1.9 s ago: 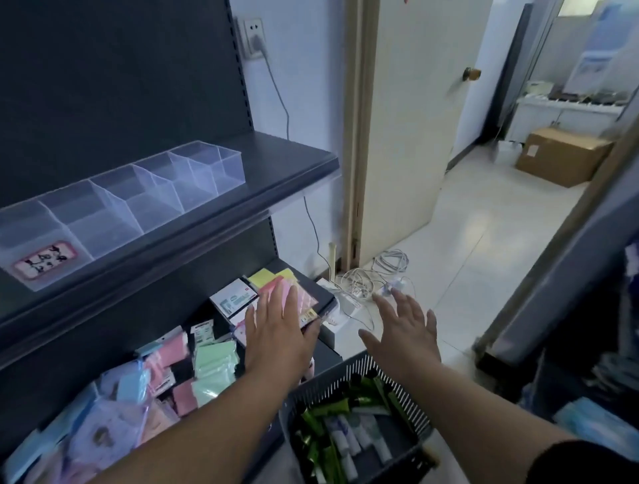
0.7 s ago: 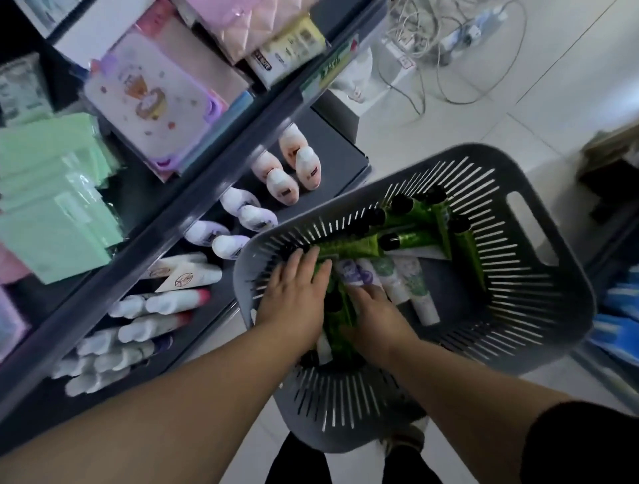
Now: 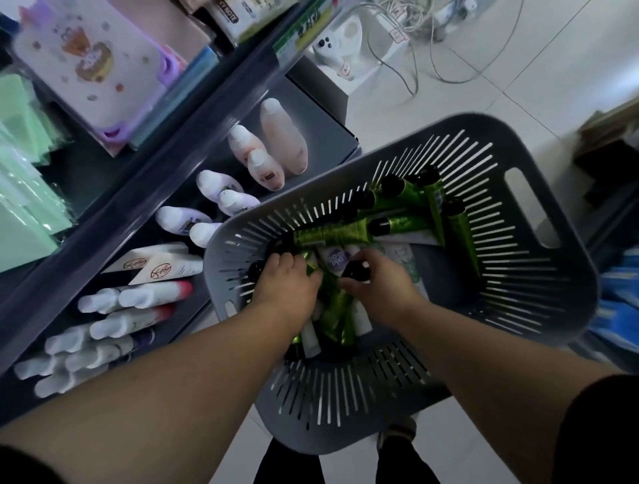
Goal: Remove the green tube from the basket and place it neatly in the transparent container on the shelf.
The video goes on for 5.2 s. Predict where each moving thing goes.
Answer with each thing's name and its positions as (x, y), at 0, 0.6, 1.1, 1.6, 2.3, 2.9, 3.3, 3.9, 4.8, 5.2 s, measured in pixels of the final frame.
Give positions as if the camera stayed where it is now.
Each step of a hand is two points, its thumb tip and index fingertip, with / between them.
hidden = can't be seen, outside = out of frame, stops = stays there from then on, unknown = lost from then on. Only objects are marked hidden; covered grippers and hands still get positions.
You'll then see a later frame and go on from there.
green tube with black cap: (308, 265) (342, 205) hidden hidden hidden hidden hidden hidden hidden hidden
green tube with black cap: (338, 299) (426, 204) hidden hidden hidden hidden hidden hidden hidden hidden
left hand: (301, 289)/(314, 261) (298, 268)/(326, 144) unknown
right hand: (339, 277)/(350, 260) (497, 152)/(495, 160) unknown

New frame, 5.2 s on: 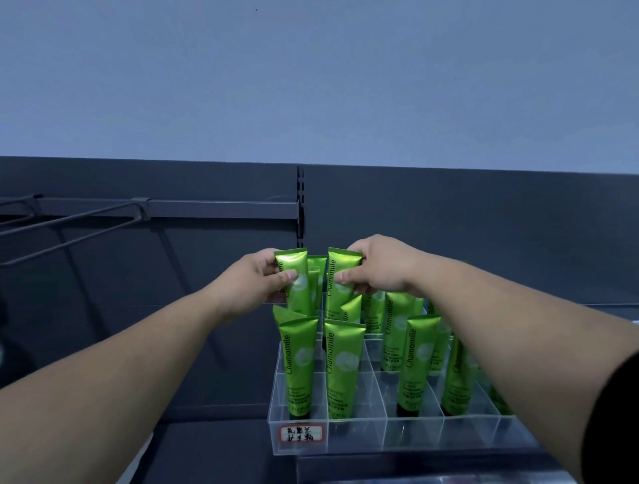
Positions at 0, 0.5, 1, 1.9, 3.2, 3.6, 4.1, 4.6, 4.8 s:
green tube with black cap: (297, 287) (305, 309) (313, 312) (316, 315) (316, 315) (318, 307) (318, 305) (316, 300) (316, 300)
green tube with black cap: (339, 289) (342, 301) (340, 298) (340, 298) (340, 298) (340, 303) stops
green tube with black cap: (285, 315) (285, 315) (285, 315) (284, 315) (298, 311) stops
green tube with black cap: (350, 312) (350, 312) (350, 312) (369, 338) (360, 316) stops
left hand: (296, 274)/(301, 268) (301, 313)/(302, 304) (305, 302)/(306, 294) (277, 331)/(290, 330) (300, 287)/(299, 291) (299, 302)/(303, 298) (304, 295)/(305, 295) (294, 275)/(298, 284) (310, 250)/(316, 248)
right hand: (330, 278)/(337, 271) (338, 300)/(338, 286) (349, 314)/(341, 296) (371, 331)/(360, 316) (361, 297)/(354, 292) (327, 294)/(314, 286) (332, 297)/(318, 293) (334, 295)/(319, 281) (352, 280)/(345, 259)

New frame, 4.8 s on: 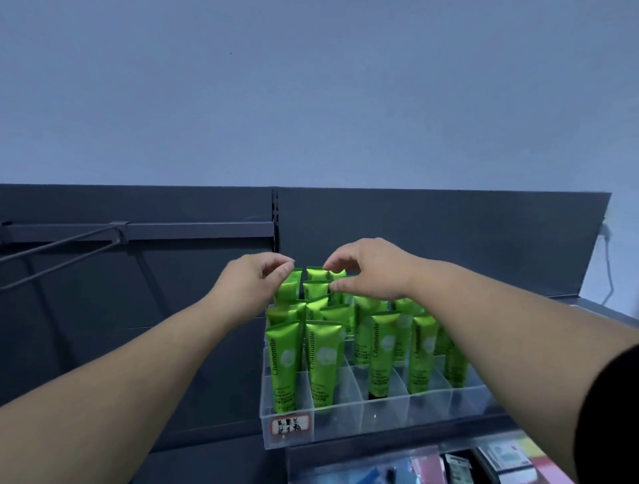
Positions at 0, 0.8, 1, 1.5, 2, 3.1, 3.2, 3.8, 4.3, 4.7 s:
left hand: (291, 262)/(295, 261) outside outside outside outside outside outside outside outside outside
right hand: (328, 285)/(321, 269) outside outside outside outside outside outside outside outside outside

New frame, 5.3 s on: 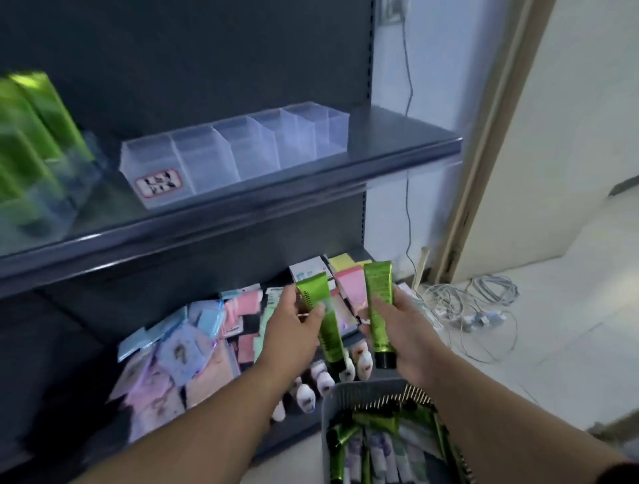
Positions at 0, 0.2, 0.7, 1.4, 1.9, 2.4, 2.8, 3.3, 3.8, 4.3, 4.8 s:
green tube with black cap: (326, 321) (282, 301) outside outside outside outside outside outside stops
green tube with black cap: (380, 312) (355, 278) (48, 210) outside outside outside outside outside hidden hidden hidden
left hand: (321, 302)/(316, 288) (274, 278)/(263, 261) outside outside outside outside outside outside (337, 298)/(307, 236) (421, 322)/(404, 283) (383, 363)/(378, 338)
right hand: (371, 294)/(361, 290) (361, 238)/(334, 260) outside/(0, 161) outside outside outside outside outside (386, 312)/(411, 254) (468, 349)/(490, 316) (431, 393)/(452, 378)

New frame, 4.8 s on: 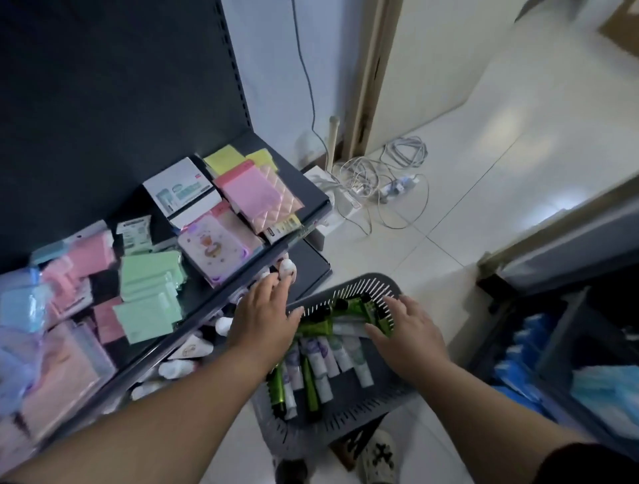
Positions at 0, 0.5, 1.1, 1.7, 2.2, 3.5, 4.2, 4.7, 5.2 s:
green tube with black cap: hidden hidden (350, 327) (339, 334) (280, 277) hidden hidden hidden hidden
green tube with black cap: hidden hidden (362, 325) (356, 325) (308, 243) hidden hidden hidden hidden
left hand: (303, 303)/(290, 270) (324, 335)/(316, 313) (346, 336)/(343, 323) (348, 347)/(340, 334) (293, 288)/(276, 297) unknown
right hand: (365, 320)/(385, 290) (341, 330)/(350, 307) (353, 336)/(353, 335) (349, 354)/(347, 339) (306, 280)/(299, 281) unknown

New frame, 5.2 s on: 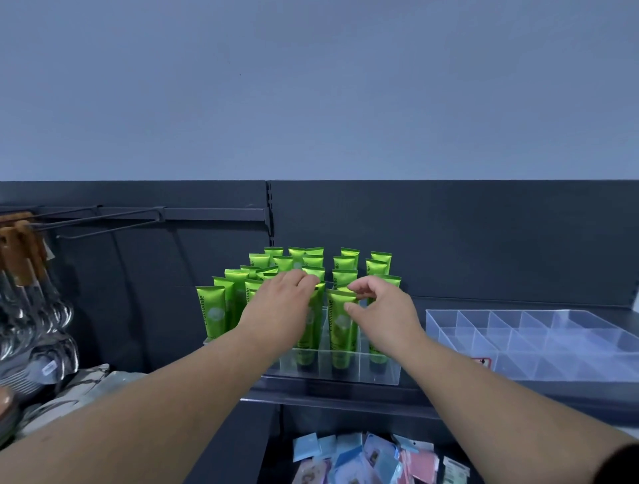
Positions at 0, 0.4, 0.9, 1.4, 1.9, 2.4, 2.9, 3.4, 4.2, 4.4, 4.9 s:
green tube with black cap: (309, 329) (304, 314) stops
left hand: (309, 301)/(320, 268) (354, 360)/(346, 310) outside/(438, 456) outside outside outside outside outside outside outside outside
right hand: (346, 302)/(346, 287) (379, 346)/(395, 313) outside outside outside outside outside outside outside outside outside

